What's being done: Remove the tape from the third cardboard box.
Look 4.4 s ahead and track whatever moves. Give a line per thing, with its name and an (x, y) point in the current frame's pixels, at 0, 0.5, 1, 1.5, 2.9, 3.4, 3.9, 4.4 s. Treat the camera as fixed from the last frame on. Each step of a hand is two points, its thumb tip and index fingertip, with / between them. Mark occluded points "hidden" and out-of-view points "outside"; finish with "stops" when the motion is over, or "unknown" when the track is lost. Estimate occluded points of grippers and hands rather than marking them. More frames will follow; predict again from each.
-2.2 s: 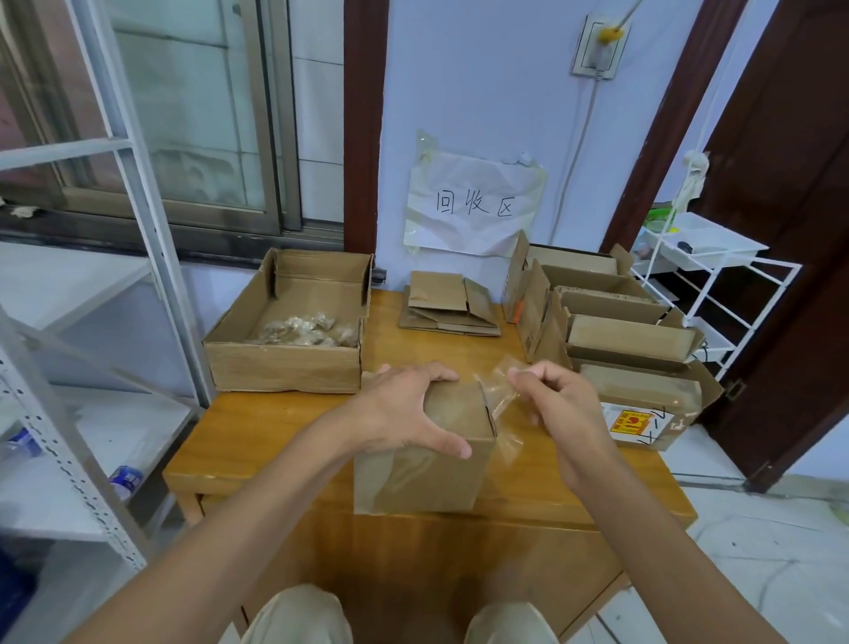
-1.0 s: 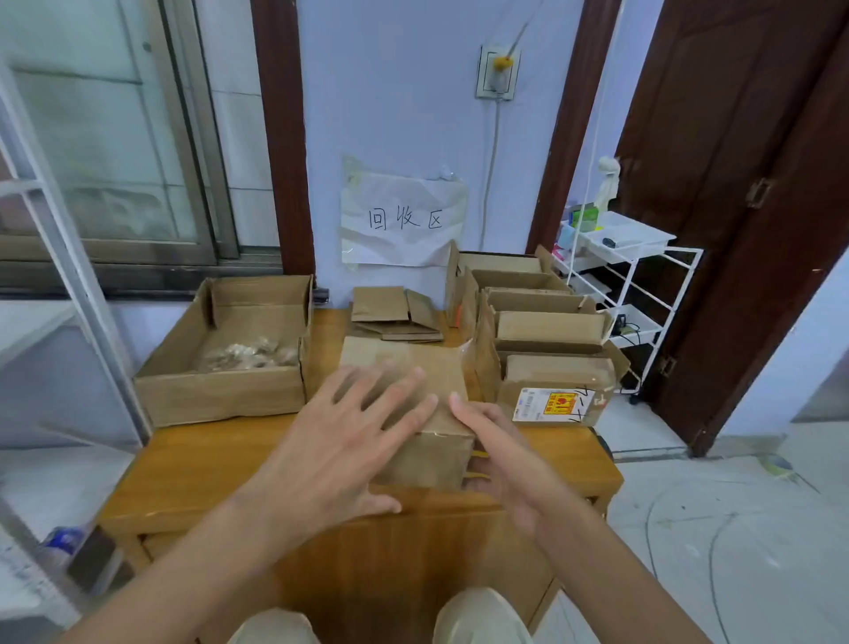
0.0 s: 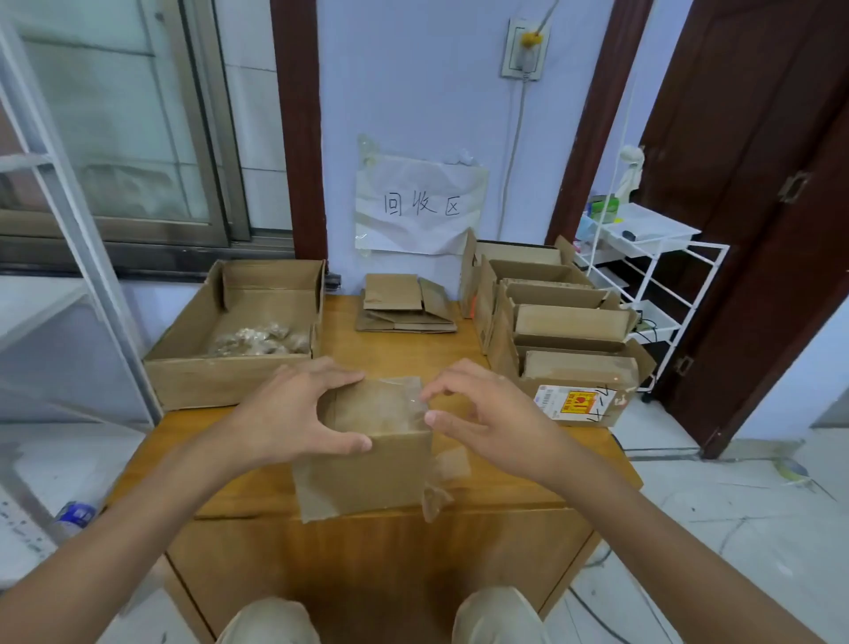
left hand: (373, 444)/(367, 372) (372, 451)/(365, 374) (375, 448)/(364, 370) (419, 444)/(385, 375) stops
right hand: (423, 412)/(418, 400) (404, 417)/(418, 412) (419, 407)/(429, 421) (407, 412)/(426, 420) (417, 401)/(443, 422) (394, 405)/(443, 409) (386, 417)/(446, 415) (412, 403)/(445, 418)

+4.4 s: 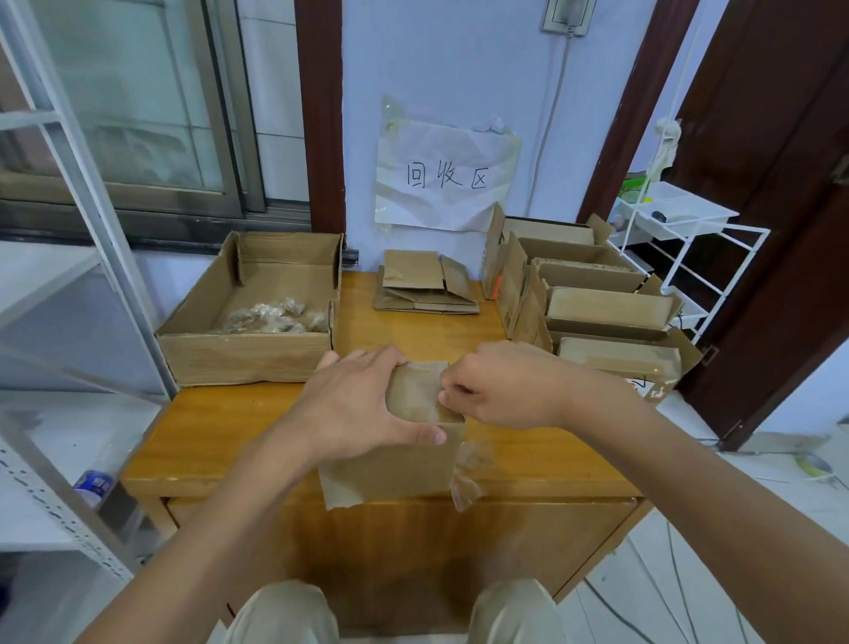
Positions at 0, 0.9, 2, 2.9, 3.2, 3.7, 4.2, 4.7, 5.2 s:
small brown cardboard box: (395, 445) (395, 438) (407, 449) (441, 462) (455, 441) (474, 435) (481, 442) (462, 417) (463, 417)
strip of clear packing tape: (466, 451) (467, 450) (458, 368) (434, 371) (423, 361) (414, 370) (413, 391) (412, 387) (400, 395)
left hand: (454, 433)/(414, 365) (451, 433)/(411, 367) (447, 351)/(432, 354) (429, 365)/(408, 376) (411, 373)/(410, 373) (416, 384)/(407, 398) (408, 400)/(402, 368) (437, 371)/(403, 359) (393, 403)/(411, 316)
right hand: (443, 390)/(479, 407) (443, 377)/(481, 395) (454, 352)/(462, 365) (435, 355)/(444, 363) (425, 343)/(433, 348) (415, 350)/(425, 342) (426, 453)/(456, 314) (447, 433)/(462, 333) (450, 424)/(468, 330)

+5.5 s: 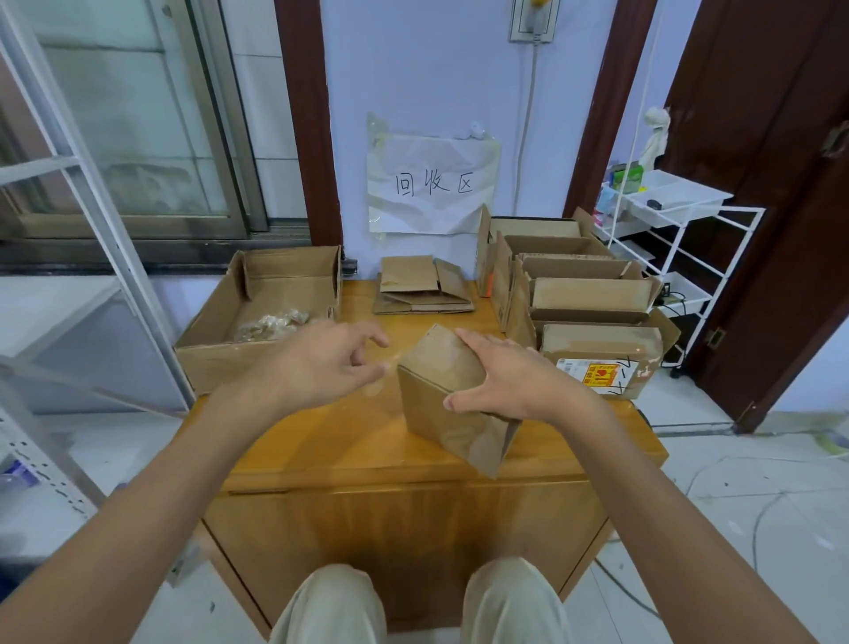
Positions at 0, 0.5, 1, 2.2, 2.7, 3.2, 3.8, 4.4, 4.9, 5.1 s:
small brown cardboard box: (454, 401) (407, 423) (387, 404) (377, 401) (376, 399) (376, 401) (376, 400) (390, 397) stops
strip of clear packing tape: (391, 368) (413, 329) (437, 401) (425, 387) (422, 376) (427, 379) (426, 365) (441, 364) (435, 373) (442, 383)
left hand: (384, 361)/(385, 340) (460, 392)/(416, 336) (397, 422)/(407, 327) (391, 408)/(399, 330) (388, 403)/(397, 332) (389, 405)/(399, 333) (399, 404)/(398, 334) (432, 355)/(400, 341) (432, 364)/(396, 347) (431, 364)/(396, 346)
right hand: (441, 402)/(456, 322) (448, 405)/(462, 338) (441, 397)/(421, 359) (421, 369)/(420, 367) (409, 353)/(435, 375) (422, 379)/(423, 349) (401, 343)/(441, 352) (436, 348)/(451, 366) (421, 361)/(416, 330) (414, 355)/(410, 335)

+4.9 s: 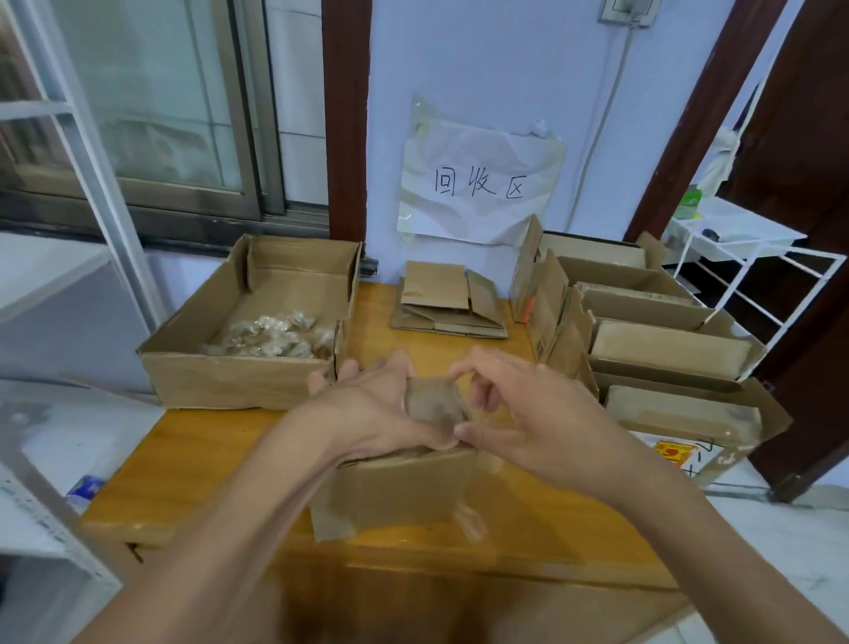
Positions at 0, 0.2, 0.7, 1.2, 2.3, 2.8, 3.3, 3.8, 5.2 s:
small brown cardboard box: (395, 471) (395, 472) (388, 469) (387, 469) (393, 470) (390, 470) (394, 486) (408, 462) (413, 495)
strip of clear packing tape: (467, 451) (475, 465) (460, 440) (452, 394) (468, 387) (480, 420) (497, 444) (482, 434) (550, 405)
left hand: (463, 430)/(415, 395) (461, 430)/(416, 394) (448, 457)/(418, 378) (446, 456)/(417, 376) (446, 452)/(417, 376) (443, 458)/(418, 382) (473, 474)/(444, 370) (463, 481)/(450, 366) (386, 529)/(338, 402)
right hand: (449, 431)/(448, 384) (441, 418)/(438, 388) (457, 407)/(470, 420) (449, 408)/(456, 417) (443, 389)/(457, 418) (478, 407)/(460, 412) (480, 419)/(459, 436) (495, 422)/(493, 442) (631, 368)/(647, 408)

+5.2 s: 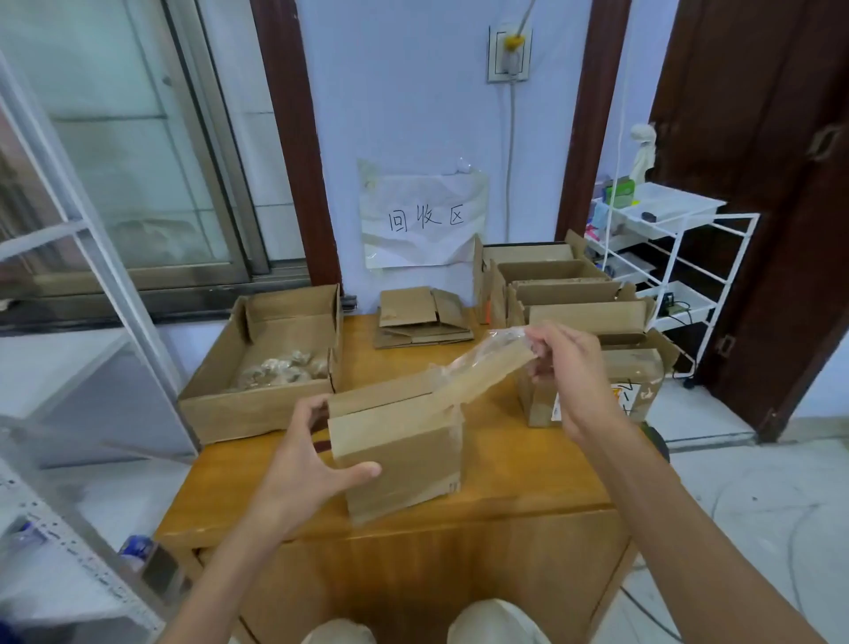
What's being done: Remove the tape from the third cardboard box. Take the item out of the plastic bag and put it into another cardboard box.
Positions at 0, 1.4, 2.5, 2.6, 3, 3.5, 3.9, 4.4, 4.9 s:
small brown cardboard box: (397, 446) (396, 415) (394, 374) stops
strip of clear packing tape: (480, 368) (456, 284) (476, 401) (469, 405) (452, 465) (453, 470) (431, 512) (455, 507) (446, 537)
left hand: (382, 473)/(337, 398) (391, 437)/(335, 397) (479, 429)/(453, 439) (474, 428)/(463, 446) (450, 436)/(471, 421) (457, 485)/(452, 452) (404, 490)/(434, 489) (375, 502)/(384, 491) (426, 512)/(437, 515)
right hand: (529, 332)/(538, 354) (474, 225)/(467, 238) (480, 311)/(465, 323) (480, 317)/(469, 321) (454, 443)/(446, 435) (463, 477)/(465, 452) (459, 501)/(465, 483) (480, 487)/(490, 492) (479, 502)/(461, 512)

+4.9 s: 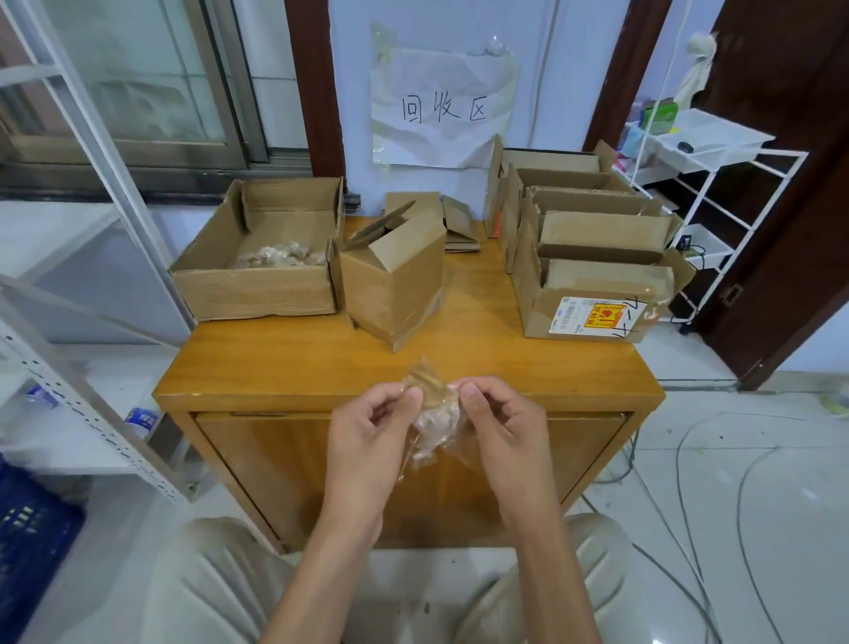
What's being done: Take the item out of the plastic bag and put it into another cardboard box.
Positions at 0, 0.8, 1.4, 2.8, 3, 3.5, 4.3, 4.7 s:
strip of clear packing tape: (432, 413) (405, 409) (409, 392) (414, 402) (429, 414) (404, 403) (436, 405) (425, 395)
left hand: (415, 389)/(425, 393) (371, 366)/(391, 379) (377, 386)/(388, 386) (398, 427)/(389, 413) (448, 446)/(436, 403) (396, 400)/(404, 395) (432, 391)/(443, 404) (410, 378)/(427, 389)
right hand: (468, 385)/(450, 392) (472, 384)/(422, 429) (416, 419)/(415, 408) (463, 376)/(444, 390) (447, 385)/(436, 401) (444, 387)/(444, 410) (453, 389)/(423, 400) (433, 371)/(418, 401)

